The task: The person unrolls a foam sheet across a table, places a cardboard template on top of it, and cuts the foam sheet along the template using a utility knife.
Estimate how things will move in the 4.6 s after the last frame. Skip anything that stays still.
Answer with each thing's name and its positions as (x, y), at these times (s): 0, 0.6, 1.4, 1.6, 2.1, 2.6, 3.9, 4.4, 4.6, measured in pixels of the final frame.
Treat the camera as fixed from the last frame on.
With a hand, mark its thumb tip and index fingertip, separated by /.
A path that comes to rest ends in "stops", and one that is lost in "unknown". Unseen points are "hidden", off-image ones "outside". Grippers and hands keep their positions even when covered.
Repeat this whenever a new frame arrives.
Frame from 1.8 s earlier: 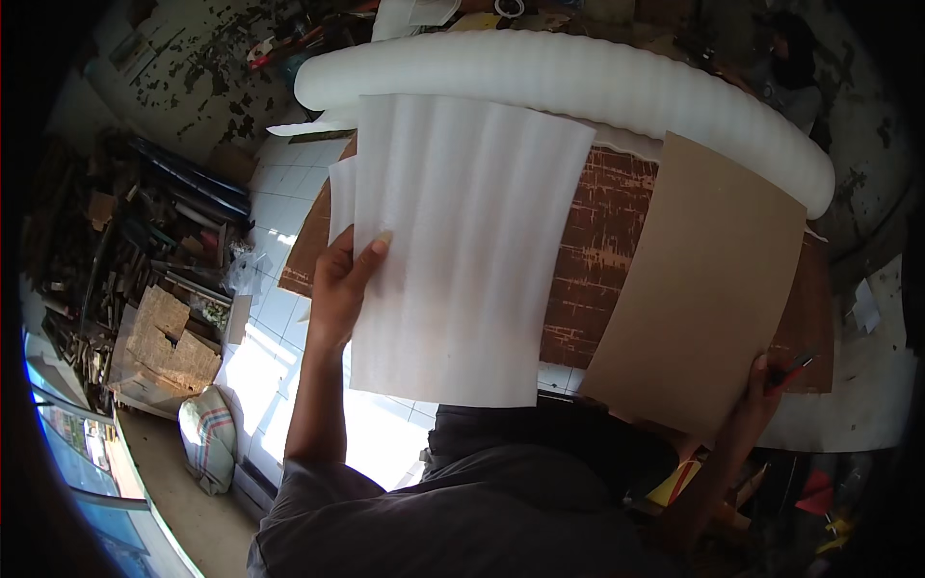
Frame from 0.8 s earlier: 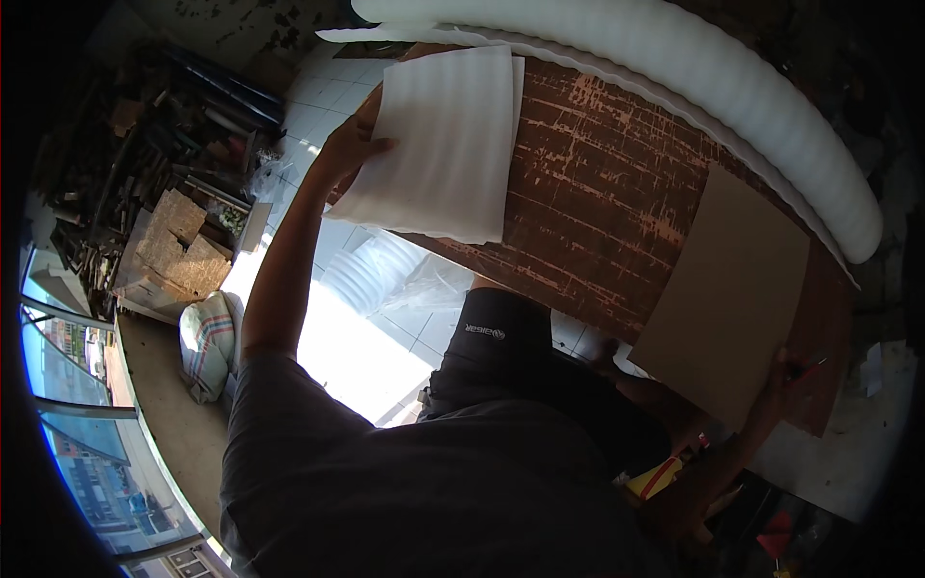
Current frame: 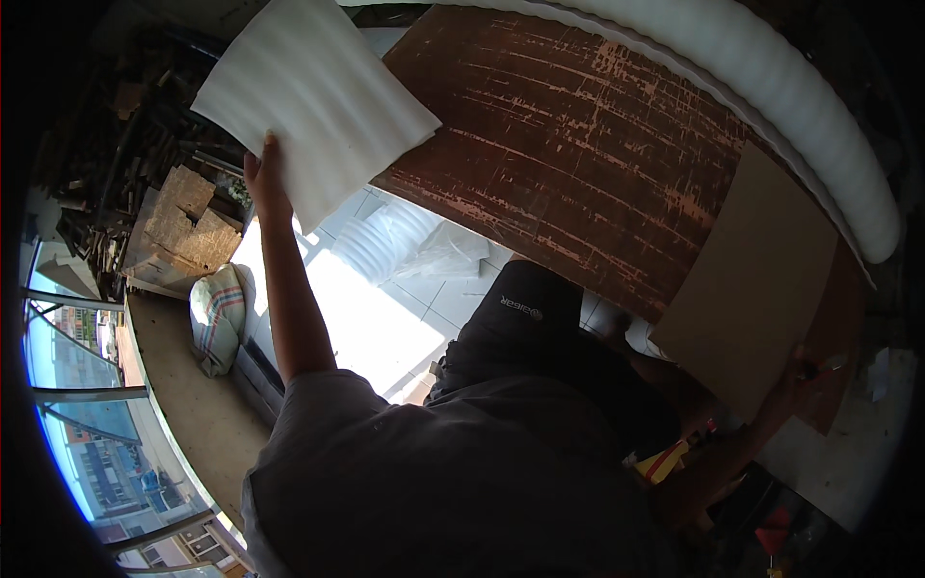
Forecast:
cut white foam sheet: (311, 101) (378, 225) (379, 238) (379, 238) (379, 238) (379, 238) hidden hidden hidden
brown cardboard template: (754, 282) (768, 285) (774, 293) (769, 287) (742, 287) (723, 280) stops
red utility knife: (817, 370) (828, 377) (827, 387) (821, 389) (813, 370) (829, 340) (858, 253) (837, 452) (819, 489)
large white foam roll: (752, 79) (752, 79) (752, 79) (752, 79) (752, 79) (752, 79) (701, 41) (695, 116) (683, 152)
left hand: (271, 134)/(271, 136) (376, 245)/(371, 255) (432, 267)/(429, 271) (446, 281)/(445, 284) (424, 277)/(419, 276) (324, 237)/(323, 233) (475, 32)/(473, 29) (419, 228)/(426, 219) (405, 302)/(417, 286)
right hand: (797, 348)/(810, 346) (806, 360)/(816, 358) (808, 368)/(817, 371) (804, 359)/(819, 369) (794, 351)/(809, 345) (814, 323)/(813, 324) (845, 245)/(846, 246) (835, 424)/(836, 421) (817, 462)/(818, 458)

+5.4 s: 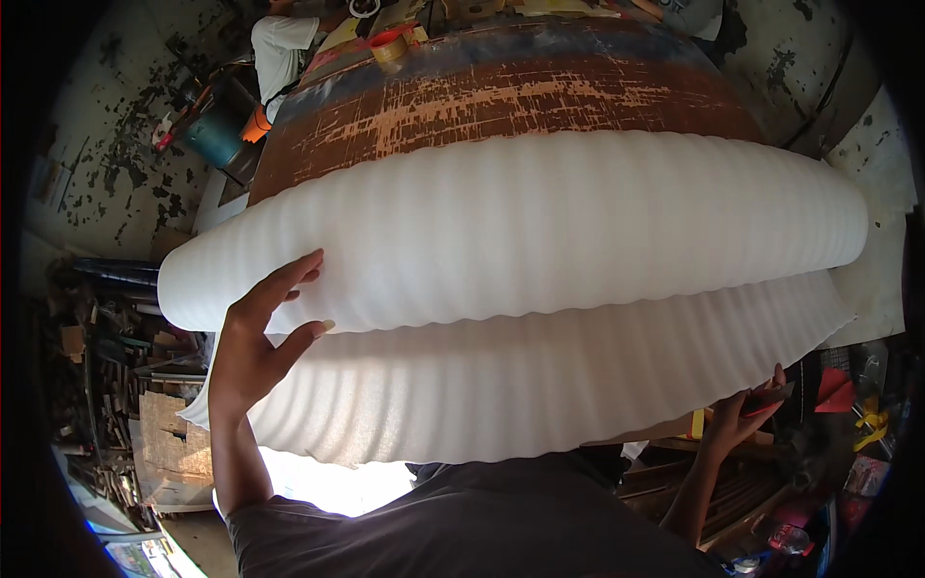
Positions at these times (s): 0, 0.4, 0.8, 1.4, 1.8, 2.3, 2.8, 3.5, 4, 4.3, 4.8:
brown cardboard template: (658, 432) (658, 432) (658, 432) (642, 425) (635, 430) (677, 446) (870, 384) (580, 132) (438, 172) (454, 148) (454, 148)
red utility knife: (766, 399) (744, 403) (750, 395) (722, 391) (717, 382) (794, 424) hidden (767, 44) (565, 136) (586, 116) (593, 95)
large white foam roll: (520, 231) (526, 161) (513, 119) (498, 40) (499, 46) (493, 51) stops
left hand: (322, 332)/(317, 250) (360, 279)/(371, 216) (367, 170)/(377, 98) (413, 190)/(407, 143) (425, 212)/(418, 169) (430, 203)/(420, 164) (430, 203)/(419, 166) (427, 200)/(419, 170) (335, 173)/(343, 161) (358, 154)/(365, 154) (387, 166)/(379, 159)
right hand: (745, 387)/(780, 369) (724, 381)/(775, 357) (734, 376)/(790, 359) (705, 377)/(707, 370) (692, 373)/(701, 366) (758, 428)/(757, 410) (846, 482)/(854, 462) (727, 58)/(696, 52) (544, 152)/(545, 161) (560, 122)/(556, 134) (566, 94)/(551, 106)

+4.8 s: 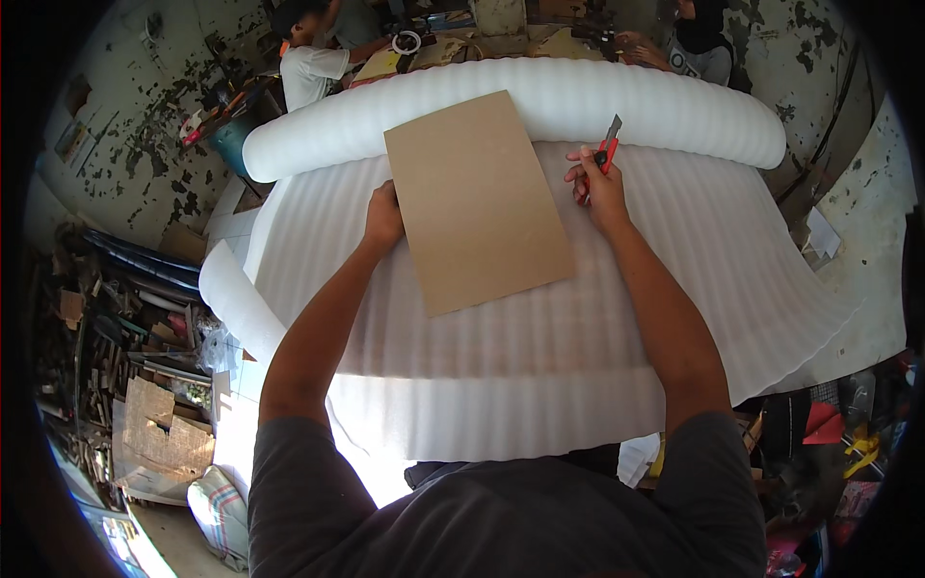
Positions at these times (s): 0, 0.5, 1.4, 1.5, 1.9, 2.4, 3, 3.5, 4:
brown cardboard template: (477, 202) (477, 202) (477, 202) (477, 202) (477, 202) (477, 202) (477, 202) (477, 202) (493, 234)
red utility knife: (607, 150) (635, 220) (644, 175) (651, 162) (651, 162) (644, 157) (650, 156) (654, 149) (664, 160)
large white foam roll: (523, 101) (531, 101) (554, 146) (564, 139) (546, 103) (531, 80) (534, 79) (528, 94) (529, 104)
left hand: (418, 197)/(410, 191) (369, 246)/(350, 218) (403, 185)/(389, 162) (401, 173)/(390, 150) (408, 166)/(397, 145) (396, 154)/(394, 148) (401, 86)/(382, 72) (395, 135)/(384, 129) (435, 167)/(419, 146)
right hand: (584, 148)/(569, 158) (651, 230)/(639, 213) (653, 187)/(644, 168) (660, 174)/(651, 156) (660, 172)/(652, 154) (655, 169)/(651, 157) (657, 165)/(657, 161) (654, 161)/(658, 153) (664, 163)/(665, 152)

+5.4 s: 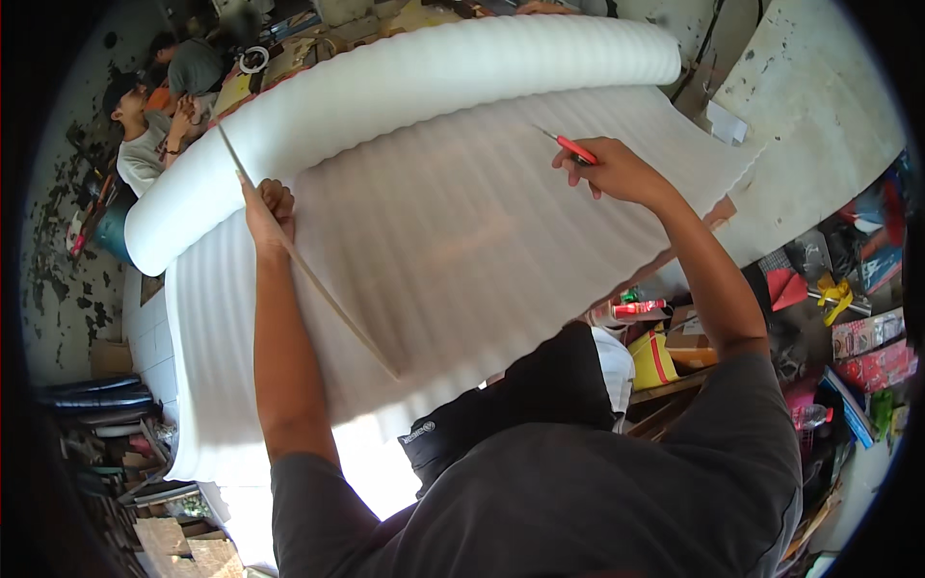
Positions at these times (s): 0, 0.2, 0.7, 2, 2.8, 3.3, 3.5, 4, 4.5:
brown cardboard template: (296, 260) (288, 273) (410, 252) (538, 258) (576, 207) (575, 205) (571, 200) (570, 194) (561, 195)
red utility knife: (572, 147) (638, 231) (624, 239) (632, 219) (665, 185) (669, 187) (666, 184) (665, 180) (651, 175)
large white foam roll: (397, 84) (397, 84) (397, 84) (372, 101) (394, 87) (396, 78) stops
left hand: (249, 173)/(267, 198) (263, 183)/(259, 202) (281, 138)/(304, 165) (174, 305)/(171, 319) (179, 264)/(168, 275) (272, 281)/(251, 257) (364, 344)/(337, 301) (297, 391)/(280, 367) (293, 392)/(278, 365)
right hand: (572, 163)/(564, 163) (632, 241)/(623, 233) (595, 253)/(577, 248) (611, 235)/(609, 235) (642, 196)/(642, 198) (649, 197)/(645, 197) (648, 194)/(642, 192) (647, 191)/(638, 186) (634, 188)/(628, 180)

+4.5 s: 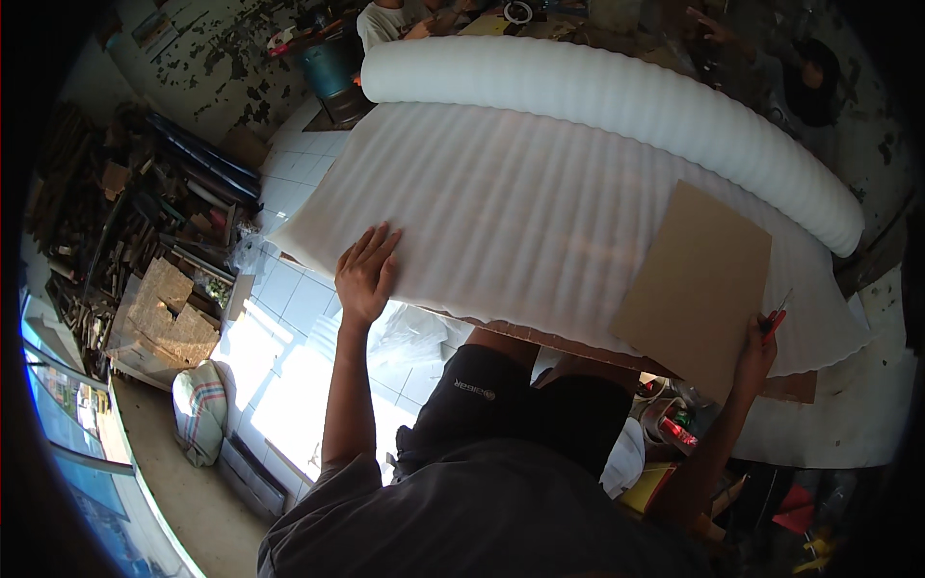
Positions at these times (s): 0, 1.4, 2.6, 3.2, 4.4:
left hand: (393, 257)/(398, 232) (553, 523)/(589, 507) (468, 263)/(471, 230) (420, 253)/(410, 223) (416, 252)/(412, 228)

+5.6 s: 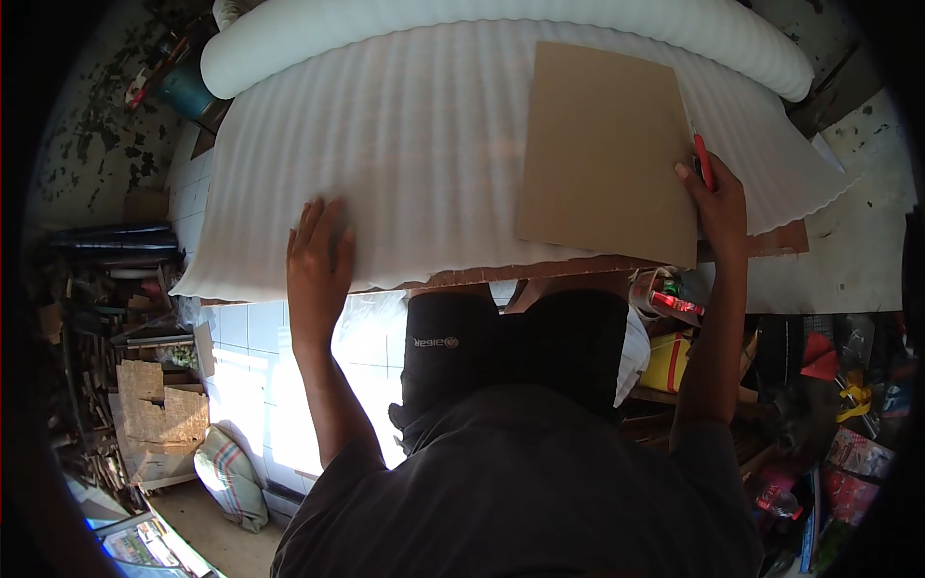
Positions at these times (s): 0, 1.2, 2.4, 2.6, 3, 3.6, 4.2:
brown cardboard template: (607, 152) (534, 167) (530, 149) stops
red utility knife: (702, 158) (613, 138) (615, 142) (617, 141) (621, 140) (658, 129) (667, 131)
left hand: (348, 233)/(336, 203) (480, 273)/(459, 200) (487, 272)/(468, 202) stops
right hand: (679, 165)/(689, 150) (600, 154)/(612, 131) (610, 156)/(620, 140) (610, 156)/(621, 142) (615, 154)/(627, 144) (642, 138)/(653, 142) (652, 139)/(664, 135)

